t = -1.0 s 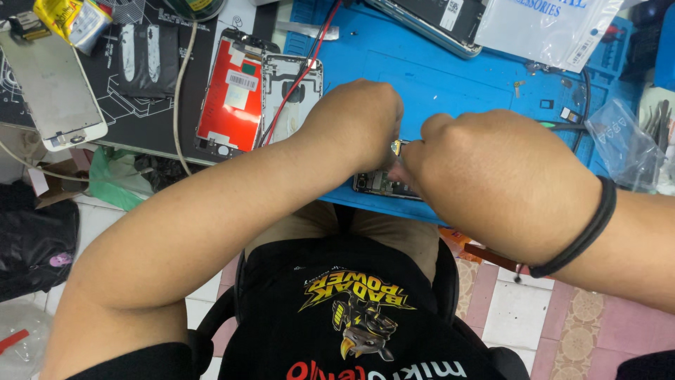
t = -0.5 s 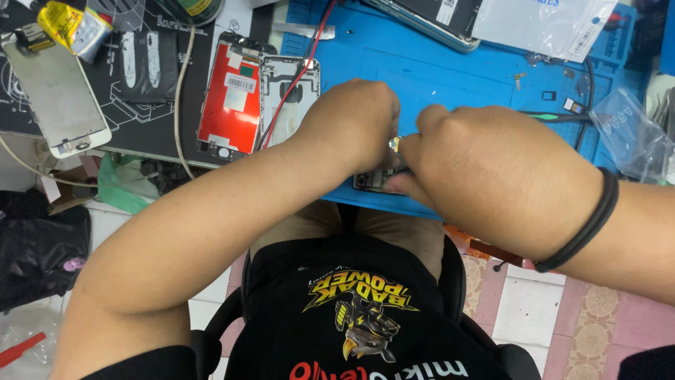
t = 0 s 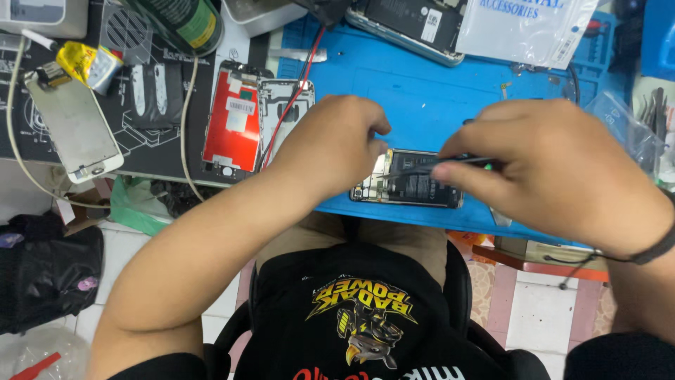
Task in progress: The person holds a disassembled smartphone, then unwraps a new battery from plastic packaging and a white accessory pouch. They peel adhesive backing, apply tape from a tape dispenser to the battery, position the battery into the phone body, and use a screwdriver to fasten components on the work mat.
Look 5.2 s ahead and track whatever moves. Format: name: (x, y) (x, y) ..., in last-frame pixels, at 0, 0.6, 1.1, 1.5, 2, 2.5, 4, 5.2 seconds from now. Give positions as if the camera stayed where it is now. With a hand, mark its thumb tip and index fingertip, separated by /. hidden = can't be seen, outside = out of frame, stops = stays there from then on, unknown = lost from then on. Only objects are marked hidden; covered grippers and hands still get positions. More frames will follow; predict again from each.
slim metal precision screwdriver: (438, 165) (455, 202) (446, 200) (448, 195) (453, 182) (458, 187) (460, 210) (462, 220)
left hand: (383, 153)/(385, 135) (410, 210)/(409, 196) (401, 195)/(399, 182) (406, 183)/(402, 184) (412, 169)/(413, 161) (403, 180)/(404, 171) (400, 208)/(395, 199) (402, 227)/(399, 220)
right hand: (449, 181)/(457, 167) (482, 201)/(486, 206) (469, 203)/(468, 205) (470, 195)/(468, 204) (472, 181)/(468, 187) (482, 190)/(480, 195) (486, 206)/(483, 212) (483, 218)/(478, 214)

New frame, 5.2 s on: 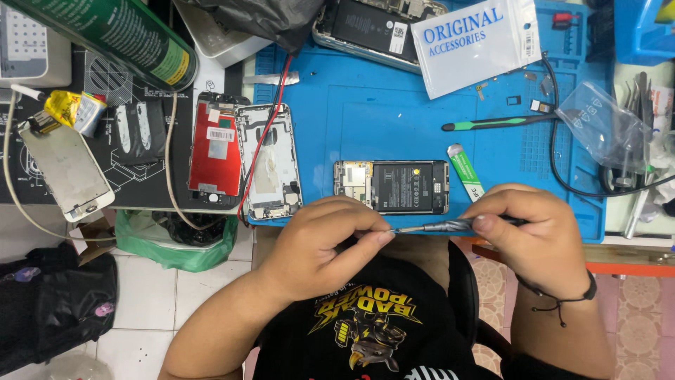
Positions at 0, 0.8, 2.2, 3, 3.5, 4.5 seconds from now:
left hand: (385, 239)/(382, 233) (392, 246)/(372, 185) (396, 249)/(371, 184) (392, 249)/(369, 182) (391, 250)/(368, 183) (387, 244)/(381, 232)
right hand: (472, 221)/(467, 218) (446, 179)/(442, 161) (388, 176)/(405, 151) (390, 177)/(387, 160) (387, 177)/(388, 161) (469, 203)/(468, 225)

